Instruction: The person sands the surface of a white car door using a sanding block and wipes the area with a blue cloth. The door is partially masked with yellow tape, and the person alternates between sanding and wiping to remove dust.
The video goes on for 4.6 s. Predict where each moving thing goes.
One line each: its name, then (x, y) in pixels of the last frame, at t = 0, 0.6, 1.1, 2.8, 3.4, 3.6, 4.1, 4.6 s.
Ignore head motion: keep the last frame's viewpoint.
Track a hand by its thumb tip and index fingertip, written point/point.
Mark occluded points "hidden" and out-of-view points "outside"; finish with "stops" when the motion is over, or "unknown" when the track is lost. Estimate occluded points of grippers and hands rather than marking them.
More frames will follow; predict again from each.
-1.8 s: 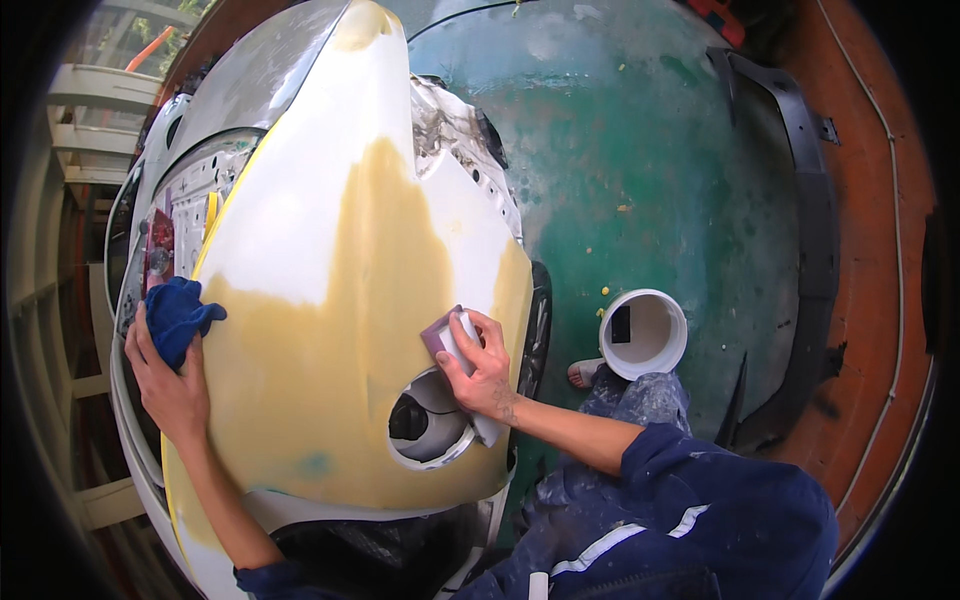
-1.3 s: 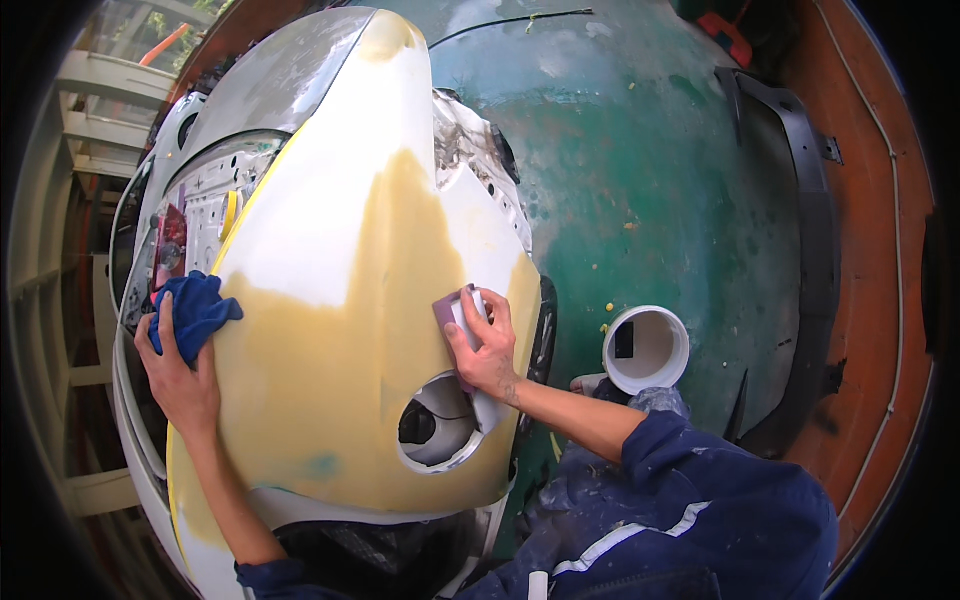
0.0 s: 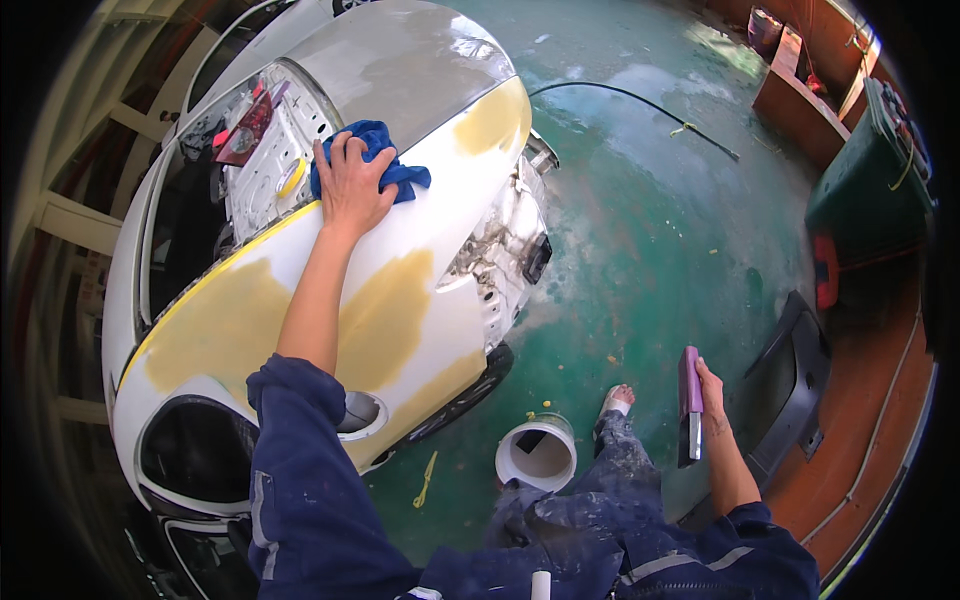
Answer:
long white sanding block with purple sandpaper: (690, 405) (531, 256) (459, 249) (444, 266) (486, 213) (448, 263) (471, 224) (484, 212)
left hand: (391, 184)/(394, 144) (371, 241)/(343, 199) (351, 277)/(320, 239) (351, 274)/(322, 243) (350, 278)/(321, 246) (347, 274)/(320, 243) (345, 279)/(321, 248) (346, 274)/(322, 238)
right hand: (694, 358)/(682, 366) (515, 289)/(482, 258) (459, 285)/(418, 276) (441, 295)/(404, 294) (478, 246)/(445, 243) (429, 305)/(399, 302) (469, 258)/(432, 252) (476, 253)/(442, 243)

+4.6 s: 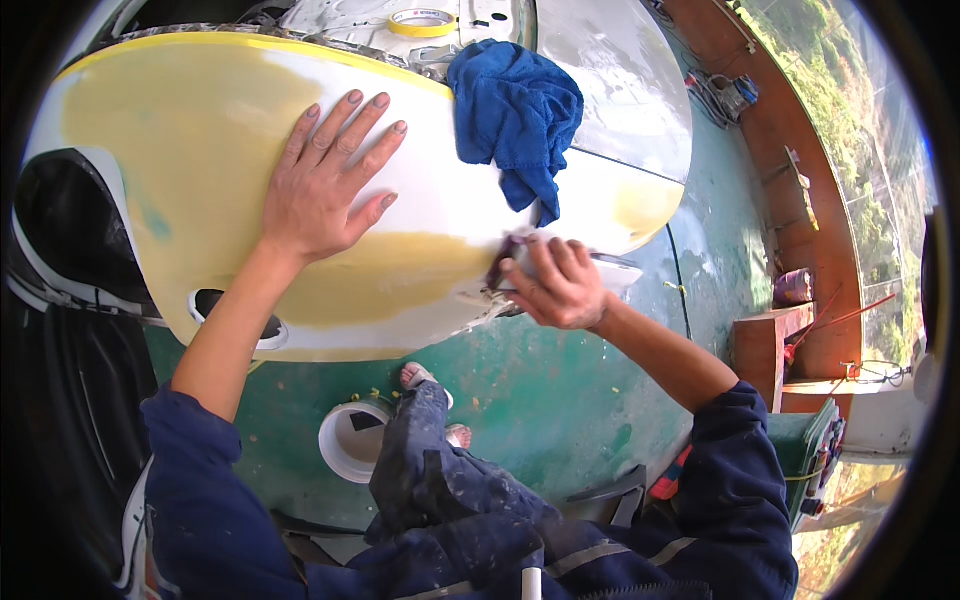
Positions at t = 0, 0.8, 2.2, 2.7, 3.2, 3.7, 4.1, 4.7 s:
long white sanding block with purple sandpaper: (567, 270) (627, 372) (475, 304) (431, 315) (423, 321) (352, 314) (378, 307) (373, 304)
left hand: (383, 190)/(402, 129) (426, 260)/(359, 238) (475, 253)/(420, 270) (417, 271)/(367, 299) (399, 288)/(358, 315) (297, 283)/(266, 308) (351, 265)/(303, 287) (356, 259)/(305, 281)
right hand: (517, 288)/(507, 258) (608, 357)/(617, 324) (603, 123)/(575, 84) (588, 110)/(563, 72) (594, 111)/(568, 74) (585, 109)/(559, 72) (591, 113)/(566, 80) (582, 114)/(556, 75)

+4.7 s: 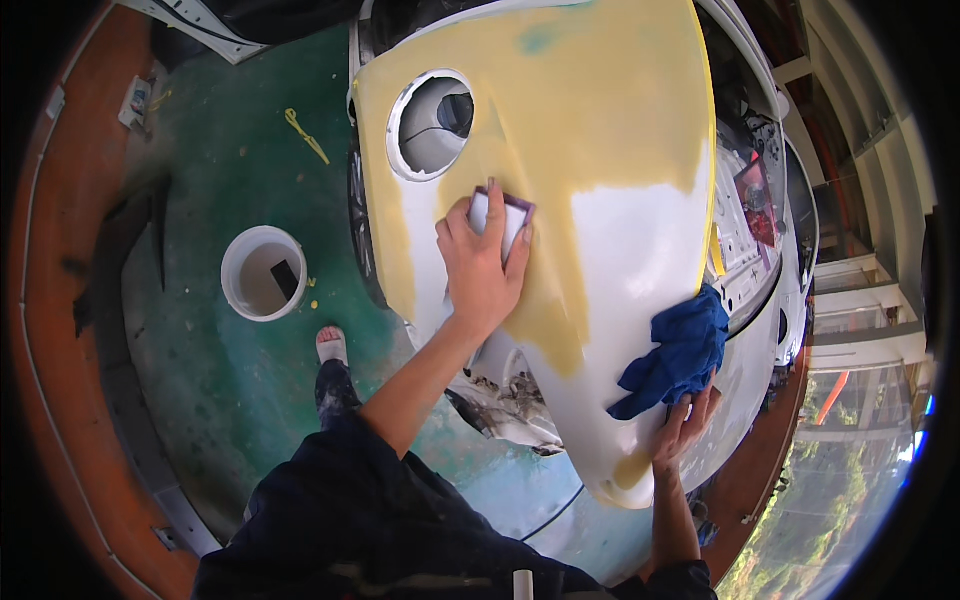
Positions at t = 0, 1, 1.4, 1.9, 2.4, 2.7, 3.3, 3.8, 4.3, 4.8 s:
long white sanding block with purple sandpaper: (485, 270) (533, 418) (525, 364) (512, 371) (489, 304) (499, 294) (529, 193) (605, 149) (635, 91) (641, 128)
left hand: (525, 245)/(499, 197) (576, 408)/(587, 365) (578, 343)/(587, 293) (560, 344)/(575, 297) (546, 291)/(554, 239) (553, 270)/(561, 217) (586, 147)/(570, 100) (655, 148)/(665, 94) (687, 108)/(713, 73) (688, 146)/(718, 109)
right hand: (688, 400)/(709, 368) (677, 396)/(706, 365) (675, 392)/(703, 363) (675, 390)/(703, 359) (669, 387)/(700, 357) (669, 389)/(700, 357) (670, 400)/(696, 367) (660, 407)/(693, 372) stops

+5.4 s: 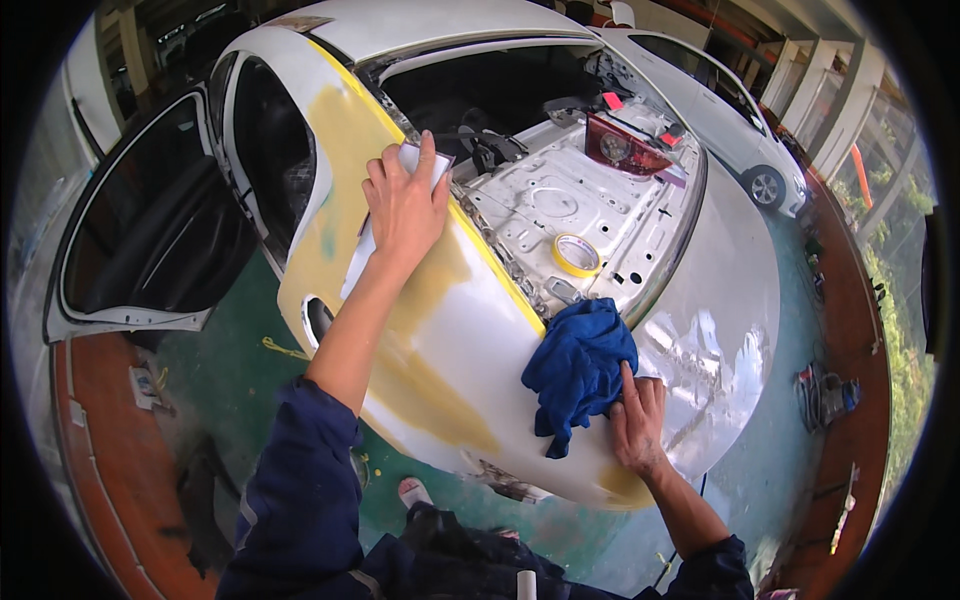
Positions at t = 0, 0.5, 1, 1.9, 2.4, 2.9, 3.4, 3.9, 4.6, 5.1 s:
long white sanding block with purple sandpaper: (394, 220) (434, 294) (415, 268) (429, 288) (432, 293) (417, 247) (351, 165) (339, 173) (346, 203) (311, 161)
left hand: (442, 182)/(428, 138) (480, 273)/(473, 226) (461, 245)/(440, 198) (479, 268)/(467, 230) (483, 285)/(479, 247) (472, 233)/(464, 191) (397, 132)/(382, 104) (370, 133)/(349, 111) (373, 163)/(351, 145) (335, 106)/(319, 105)
right hand: (618, 408)/(626, 366) (618, 411)/(628, 367) (617, 406)/(627, 364) (621, 409)/(627, 367) (627, 410)/(633, 366) (629, 416)/(637, 374) (634, 413)/(641, 374) stops

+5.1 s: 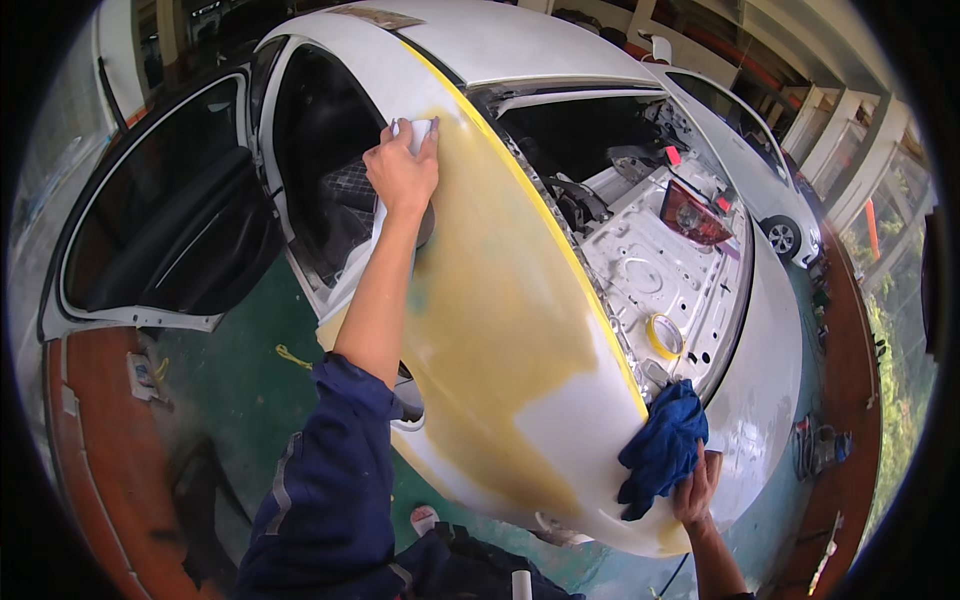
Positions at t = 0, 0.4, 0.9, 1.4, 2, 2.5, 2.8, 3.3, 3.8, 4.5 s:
long white sanding block with purple sandpaper: (393, 190) (392, 188) (430, 241) (434, 229) (400, 142) (419, 146) (419, 146) (456, 184) (497, 280) (499, 289)
left hand: (433, 132)/(408, 125) (429, 129)/(409, 128) (451, 181)/(428, 169) (472, 186)/(450, 160) (453, 107)/(435, 81) (470, 121)/(463, 92) (478, 125)/(471, 96) (510, 163)/(507, 125) (549, 274)/(548, 234) (555, 271)/(547, 225)

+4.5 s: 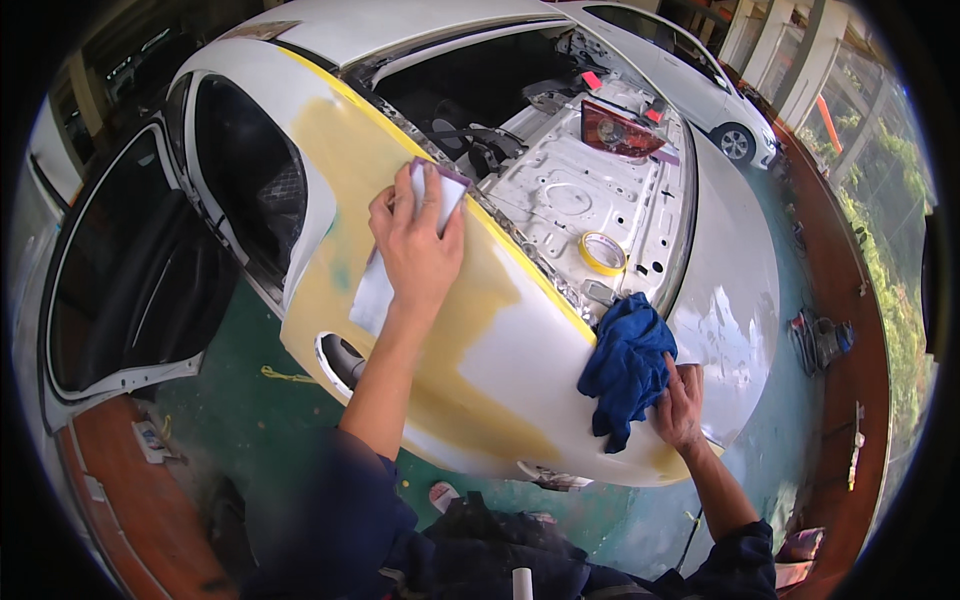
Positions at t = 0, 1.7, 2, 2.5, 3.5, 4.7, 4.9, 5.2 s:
long white sanding block with purple sandpaper: (405, 246) (497, 363) (469, 331) (408, 273) (353, 560) (198, 490) (190, 482) (175, 452)
blue cloth: (627, 364) (627, 364) (627, 364) (632, 370) (393, 161) (374, 259) (390, 307) (387, 354)
left hand: (459, 213)/(434, 170) (531, 312)/(521, 275) (510, 297)/(487, 263) (423, 209)/(388, 181) (333, 529)/(324, 528) (185, 476)/(194, 482) (180, 468)/(187, 469) (167, 420)/(175, 414)
right hand: (665, 396)/(666, 359) (669, 392)/(671, 354) (672, 390)/(672, 354) (675, 378)/(678, 343) (353, 186)/(373, 120) (411, 282)/(435, 245) (421, 320)/(453, 302) (409, 360)/(439, 354)

